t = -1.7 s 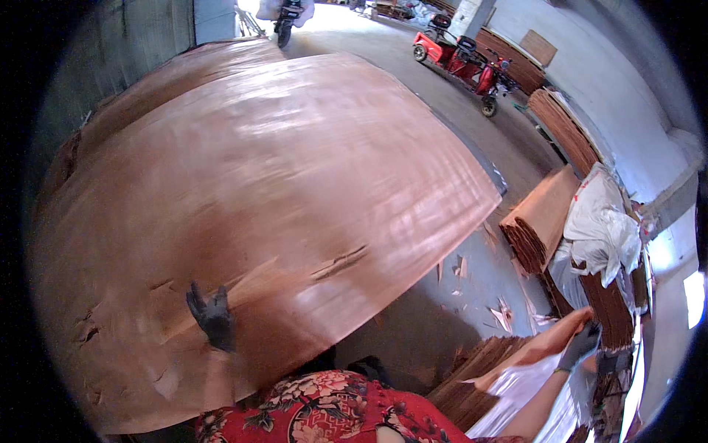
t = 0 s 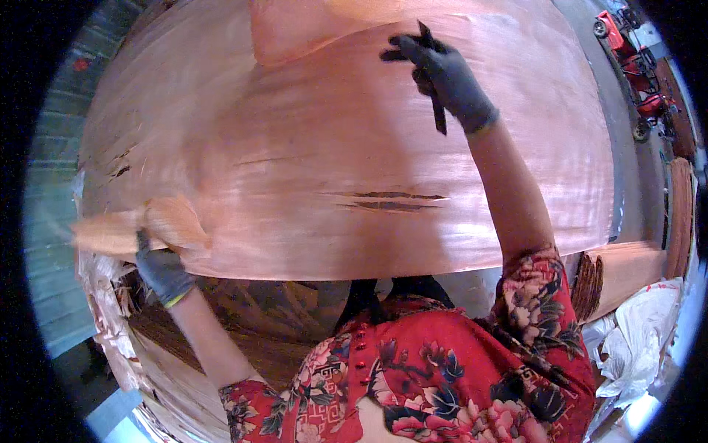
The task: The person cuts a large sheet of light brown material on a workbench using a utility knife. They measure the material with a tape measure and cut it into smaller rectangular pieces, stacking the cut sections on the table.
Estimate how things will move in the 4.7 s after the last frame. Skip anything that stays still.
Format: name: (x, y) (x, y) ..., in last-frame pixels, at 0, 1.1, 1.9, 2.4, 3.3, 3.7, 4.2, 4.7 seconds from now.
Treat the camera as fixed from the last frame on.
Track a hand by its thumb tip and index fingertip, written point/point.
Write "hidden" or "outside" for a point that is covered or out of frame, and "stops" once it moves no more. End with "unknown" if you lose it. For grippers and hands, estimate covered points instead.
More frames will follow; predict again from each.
black utility knife: (433, 80) hidden (381, 315) (414, 270) (473, 246) (489, 196) (486, 199) (474, 211)
wide folded veneer piece: (326, 22) (383, 82) stops
long tapered veneer strip: (144, 229) (313, 161) (268, 292) (341, 251) (339, 234) (359, 214) (365, 207) (371, 211)
left hand: (145, 234)/(152, 215) (296, 159)/(305, 147) (207, 298)/(217, 284) (314, 245)/(319, 202) (212, 221)/(199, 212) (333, 206)/(307, 177) (342, 204)/(325, 177) (339, 205)/(327, 178)
right hand: (408, 42)/(395, 46) (452, 200)/(482, 149) (379, 321)/(376, 304) (412, 273)/(415, 265) (448, 243)/(454, 239) (460, 196)/(462, 194) (466, 197)/(468, 182) (466, 220)/(459, 201)

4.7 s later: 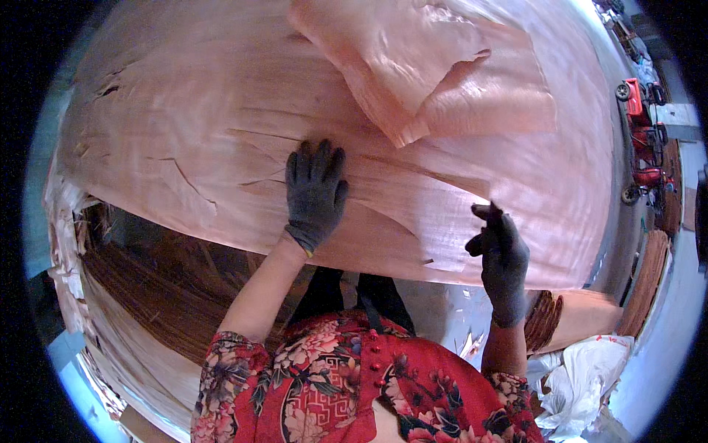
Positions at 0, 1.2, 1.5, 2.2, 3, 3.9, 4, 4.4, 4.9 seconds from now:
black utility knife: (493, 227) (499, 207) (470, 211) (438, 211) (371, 188) (410, 219) (412, 220) (444, 222) (507, 219)
long tapered veneer strip: (371, 197) (365, 196) (351, 194) (375, 187) stops
left hand: (342, 183)/(337, 150) (328, 162)/(324, 117) (333, 162)/(328, 120) (355, 188)/(349, 151) (351, 176)/(338, 144) (385, 193)/(331, 140) (384, 195)/(330, 140) stops
right hand: (482, 234)/(481, 213) (484, 207)/(489, 201) (465, 209)/(473, 190) (434, 196)/(429, 192) (375, 197)/(375, 188) (420, 227)/(422, 224) (423, 228)/(425, 225) (456, 228)/(455, 226) (511, 224)/(511, 220)

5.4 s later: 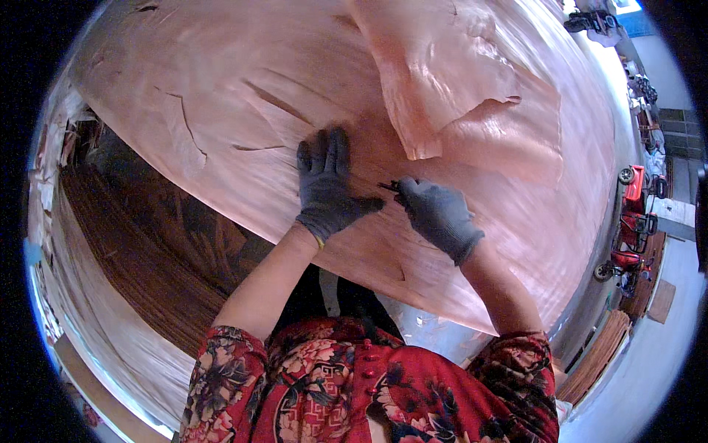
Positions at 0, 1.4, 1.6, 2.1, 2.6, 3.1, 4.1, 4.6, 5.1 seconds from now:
black utility knife: (398, 189) (447, 229) (453, 245) (457, 266) (462, 275) (487, 304) (460, 271) (445, 250) (468, 215)
left hand: (382, 202)/(343, 129) (374, 202)/(354, 131) (373, 199)/(354, 131) (373, 199)/(355, 131) (375, 199)/(355, 132) (372, 196)/(354, 131) (379, 197)/(365, 133) (380, 197)/(378, 141) (375, 197)/(380, 143)
right hand: (407, 199)/(407, 190) (454, 236)/(455, 234) (459, 253)/(460, 251) (456, 272)/(461, 273) (458, 282)/(465, 281) (495, 292)/(477, 290) (449, 263)/(459, 264) (440, 229)/(430, 231) (456, 219)/(466, 205)

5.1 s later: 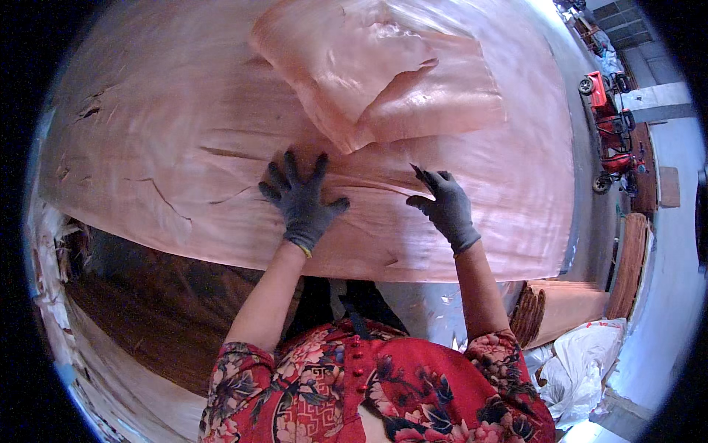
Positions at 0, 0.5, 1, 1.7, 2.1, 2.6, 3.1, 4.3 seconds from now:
black utility knife: (428, 183) (388, 242) (410, 220) (407, 216) (410, 216) (406, 212) (402, 212) (395, 194)
long tapered veneer strip: (343, 192) (343, 192) (343, 192) (296, 191) (237, 286) (240, 256) hidden hidden
left hand: (342, 200)/(325, 153) (348, 200)/(314, 149) (347, 200)/(332, 157) (289, 185)/(295, 149) (252, 285)/(240, 244) (336, 241)/(360, 222) (357, 219)/(350, 182) (337, 211)/(334, 173)
right hand: (419, 190)/(423, 175) (386, 251)/(383, 244) (395, 204)/(390, 209) (388, 204)/(383, 206) (391, 205)/(386, 209) (385, 204)/(381, 209) (384, 205)/(378, 208) (456, 287)/(468, 269)

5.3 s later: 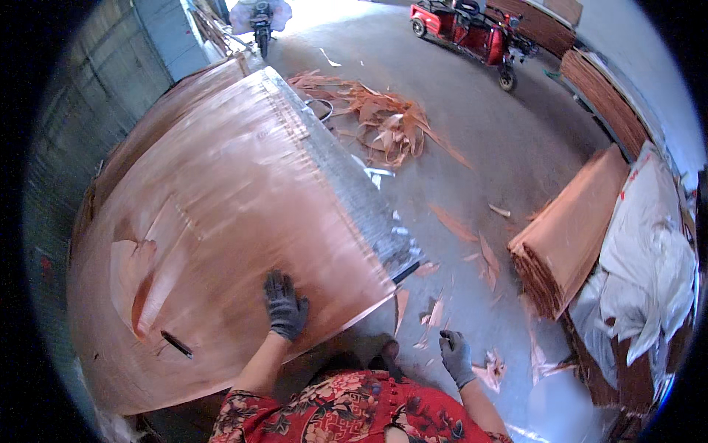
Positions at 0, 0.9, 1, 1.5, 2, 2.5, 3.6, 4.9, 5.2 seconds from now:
strip of white paper tape: hidden (377, 166) (377, 166) (377, 166) (377, 166) (376, 194) (369, 129) (321, 121) (319, 120)
left hand: (303, 300)/(286, 275) (349, 280)/(324, 261) (352, 282)/(325, 263) (378, 254)/(345, 249) (382, 149)/(358, 139) (400, 174)/(389, 177) (370, 132)/(361, 127) (314, 132)/(311, 136) (326, 135)/(327, 141)
right hand: (443, 340)/(442, 334) (476, 221)/(472, 220) (460, 209)/(456, 209) (383, 183)/(373, 165) (390, 156)/(387, 158) (384, 193)/(375, 196) (375, 136)/(376, 140) (328, 122)/(317, 121) (327, 130)/(316, 128)

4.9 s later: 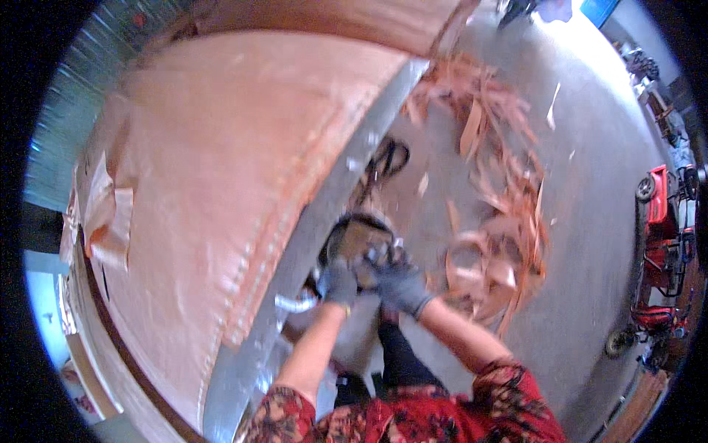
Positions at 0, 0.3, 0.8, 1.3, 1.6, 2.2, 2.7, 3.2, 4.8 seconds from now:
strip of white paper tape: (368, 264) (368, 259) (282, 377) outside outside outside (153, 430) (115, 371) (98, 289)
left hand: (347, 263)/(343, 258) (337, 299)/(333, 303) (279, 434)/(278, 431) outside outside outside (158, 427)/(161, 426) (109, 371)/(111, 369) (107, 273)/(100, 250)
right hand: (373, 278)/(366, 256) (362, 280)/(357, 258) (318, 355)/(305, 334) outside outside (191, 442)/(185, 435) (155, 432)/(153, 428) (114, 363)/(118, 363) (105, 287)/(108, 287)

